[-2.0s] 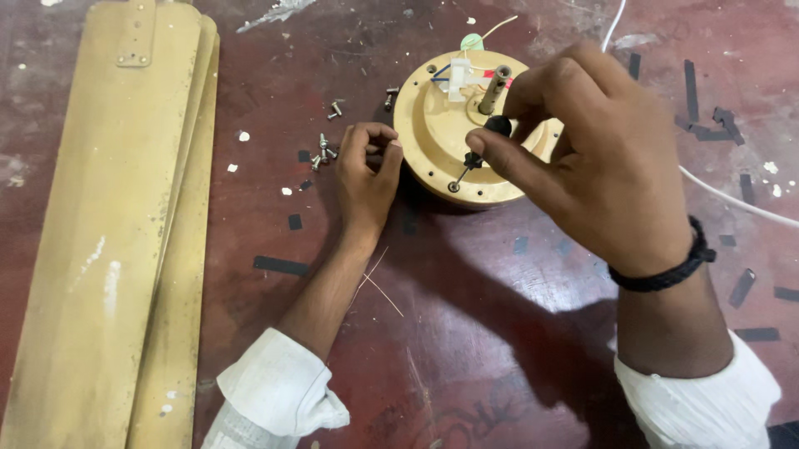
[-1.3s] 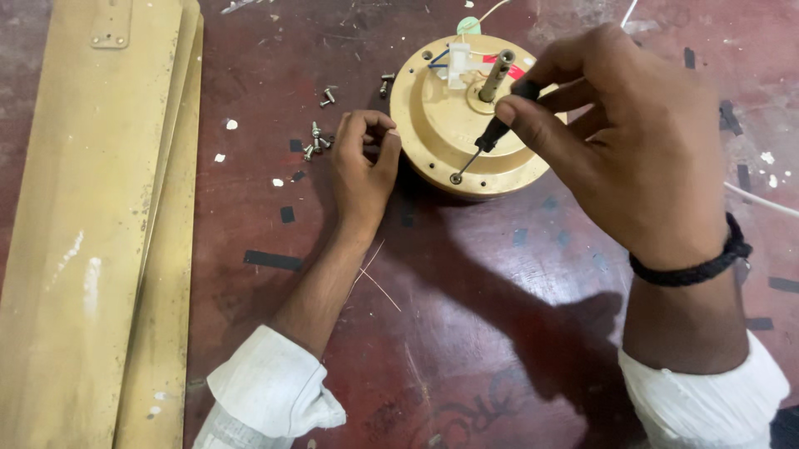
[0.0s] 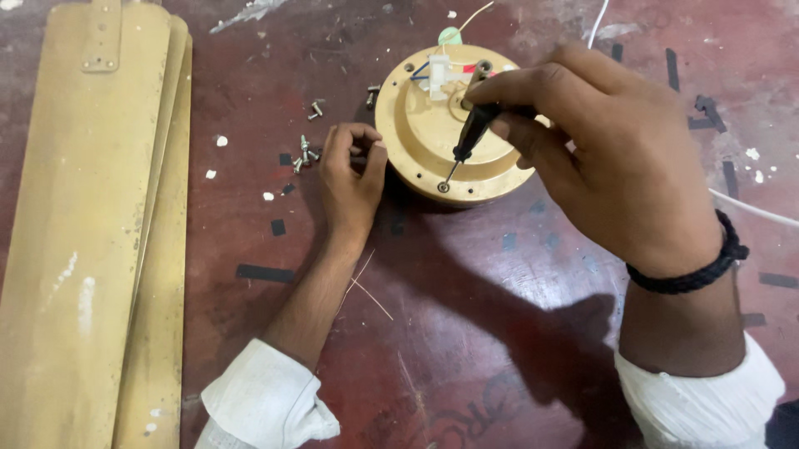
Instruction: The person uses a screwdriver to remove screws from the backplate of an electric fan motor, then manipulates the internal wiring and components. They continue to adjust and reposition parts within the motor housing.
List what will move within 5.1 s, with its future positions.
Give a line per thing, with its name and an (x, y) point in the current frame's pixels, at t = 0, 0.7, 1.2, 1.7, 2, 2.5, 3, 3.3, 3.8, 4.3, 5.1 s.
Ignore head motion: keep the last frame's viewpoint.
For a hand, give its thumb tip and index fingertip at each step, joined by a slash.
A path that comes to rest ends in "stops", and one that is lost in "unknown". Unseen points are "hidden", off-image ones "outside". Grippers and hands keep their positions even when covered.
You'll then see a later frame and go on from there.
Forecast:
black-handled screwdriver: (469, 137) (488, 134) (485, 145) (473, 156) (470, 157) (469, 162) (449, 167) (448, 167) (445, 172) (450, 175) (454, 130)
left hand: (378, 143)/(374, 139) (379, 147)/(365, 120) (388, 146)/(379, 118) (388, 148)/(359, 101) (388, 149)/(362, 102) (388, 150)/(347, 96) (426, 167)/(405, 101) (446, 217)/(426, 114) (450, 216)/(427, 119) (451, 213)/(424, 116) (449, 210)/(415, 115)
right hand: (498, 124)/(486, 91) (486, 138)/(503, 98) (495, 142)/(524, 99) (486, 151)/(501, 109) (479, 153)/(476, 105) (466, 155)/(497, 122) (450, 144)/(449, 120) (450, 145)/(455, 121) (438, 139)/(457, 125) (451, 133)/(464, 114) (483, 33)/(467, 119)

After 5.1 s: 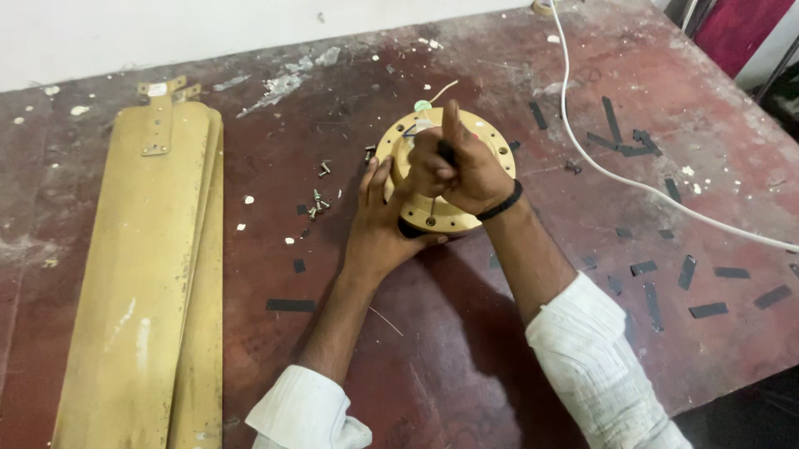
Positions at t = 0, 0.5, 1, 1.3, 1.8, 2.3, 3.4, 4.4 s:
black-handled screwdriver: (439, 175) (452, 199) (541, 198) (603, 220) (575, 221) (582, 226) (588, 225) (581, 228)
left hand: (445, 243)/(409, 168) (442, 242)/(416, 174) (424, 246)/(406, 175) (380, 197)/(375, 153) (391, 161)/(389, 125) (412, 145)/(418, 123) (431, 167)/(441, 90) (455, 183)/(443, 103)
right hand: (451, 107)/(449, 166) (485, 133)/(466, 185) (528, 163)/(534, 199) (560, 188)/(570, 186) (520, 202)/(511, 175) (520, 206)/(508, 177) (521, 202)/(510, 167) (517, 205)/(510, 170)

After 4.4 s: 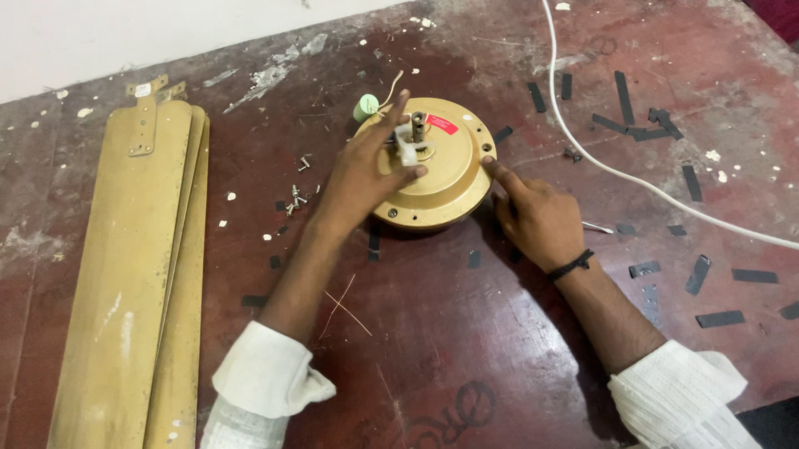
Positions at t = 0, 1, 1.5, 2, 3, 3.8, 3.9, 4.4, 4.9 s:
black-handled screwdriver: (568, 221) (533, 202) (506, 155) (470, 135) (471, 131) (467, 94) (467, 93) (465, 97) (462, 106)
round gold fan motor: (422, 163) (419, 151) (424, 146) (423, 140) (423, 142) (418, 130) stops
left hand: (428, 175)/(405, 90) (442, 152)/(405, 83) (419, 113)/(420, 104) (423, 108)/(423, 103) (426, 113)/(424, 112) (410, 77)/(414, 80) (410, 77)/(414, 79) (411, 88)/(413, 88) (409, 89)/(410, 97)
right hand: (499, 196)/(489, 159) (461, 190)/(472, 169) (431, 154)/(447, 120) (432, 137)/(442, 121) (435, 130)/(447, 113) (429, 97)/(429, 82) (431, 97)/(429, 80) (430, 106)/(426, 87) (427, 112)/(429, 93)

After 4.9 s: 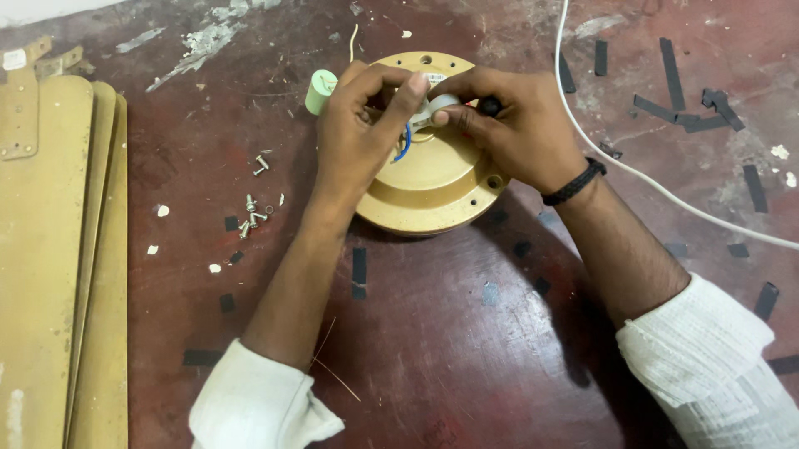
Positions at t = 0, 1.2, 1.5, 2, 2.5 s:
black-handled screwdriver: (491, 107) (498, 124) (503, 129) (468, 254) (471, 346)
round gold fan motor: (424, 145) (427, 152) (412, 160) (405, 178) (405, 178)
light green capacitor: (320, 90) (320, 90) (304, 118) (285, 118) (285, 118)
left hand: (418, 86)/(416, 92) (414, 75)/(416, 62) (288, 66)/(317, 60) (219, 217)/(218, 196) (245, 246)/(240, 235)
right hand: (440, 116)/(444, 88) (451, 121)/(456, 92) (463, 107)/(481, 79) (390, 263)/(385, 240) (392, 359)/(390, 343)

